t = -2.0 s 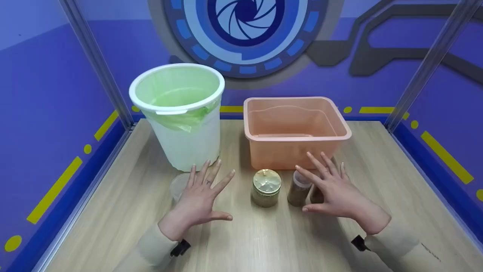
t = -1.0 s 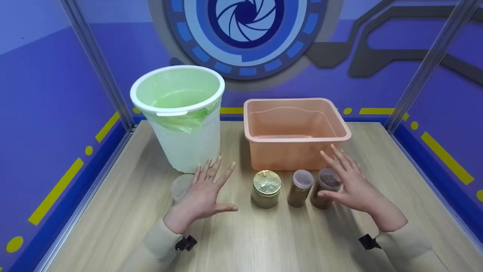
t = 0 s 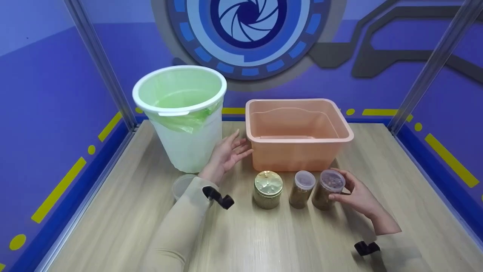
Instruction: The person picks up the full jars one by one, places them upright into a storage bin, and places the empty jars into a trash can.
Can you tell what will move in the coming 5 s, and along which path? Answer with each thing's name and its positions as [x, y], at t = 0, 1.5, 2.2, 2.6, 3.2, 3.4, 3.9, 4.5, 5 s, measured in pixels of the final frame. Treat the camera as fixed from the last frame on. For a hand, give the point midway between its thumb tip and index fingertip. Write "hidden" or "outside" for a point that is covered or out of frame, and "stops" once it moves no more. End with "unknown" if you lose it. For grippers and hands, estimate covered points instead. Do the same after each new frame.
wide clear-lidded jar with brown contents: [328, 190] [335, 150] [289, 110] [272, 124] [266, 134] stops
left hand: [243, 134] [253, 135] stops
right hand: [331, 184] [339, 147] [292, 106] [275, 123] [268, 137] [266, 140] [275, 126] [301, 158] [302, 185]

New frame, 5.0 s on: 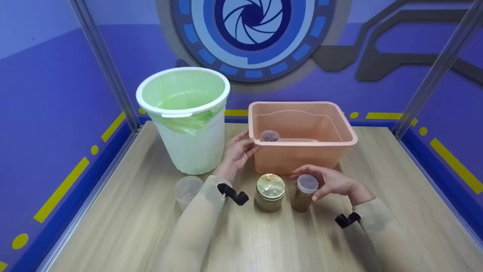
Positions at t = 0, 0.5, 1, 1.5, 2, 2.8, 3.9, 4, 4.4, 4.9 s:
slim clear-lidded jar with brown contents: [304, 193] [305, 192] [308, 152] [299, 119] [291, 133] [289, 137] stops
right hand: [305, 189] [306, 190] [311, 149] [300, 115] [292, 134] [290, 137] [280, 182] [277, 186] [273, 191] [278, 182]

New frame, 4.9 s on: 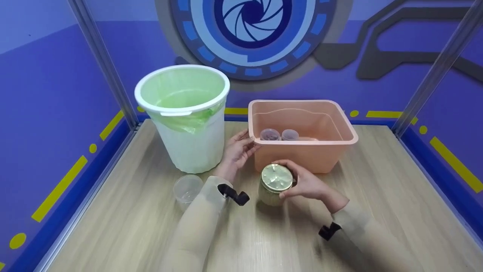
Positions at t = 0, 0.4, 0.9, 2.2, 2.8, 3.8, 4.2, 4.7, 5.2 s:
jar with gold foil lid: [275, 184] [295, 132] [313, 118] hidden [310, 138] stops
left hand: [255, 136] [255, 136] [255, 136] [255, 136] [239, 142] [178, 179] [189, 190] stops
right hand: [278, 181] [300, 130] [316, 113] unknown

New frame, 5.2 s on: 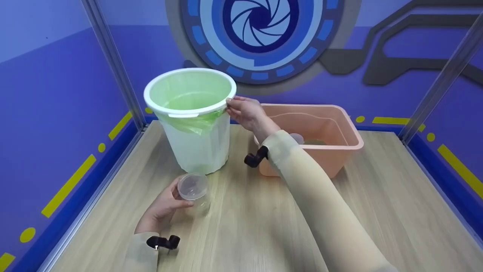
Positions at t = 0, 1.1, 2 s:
empty clear plastic jar: [194, 194] [173, 85] hidden
left hand: [196, 191] [179, 89] [176, 86]

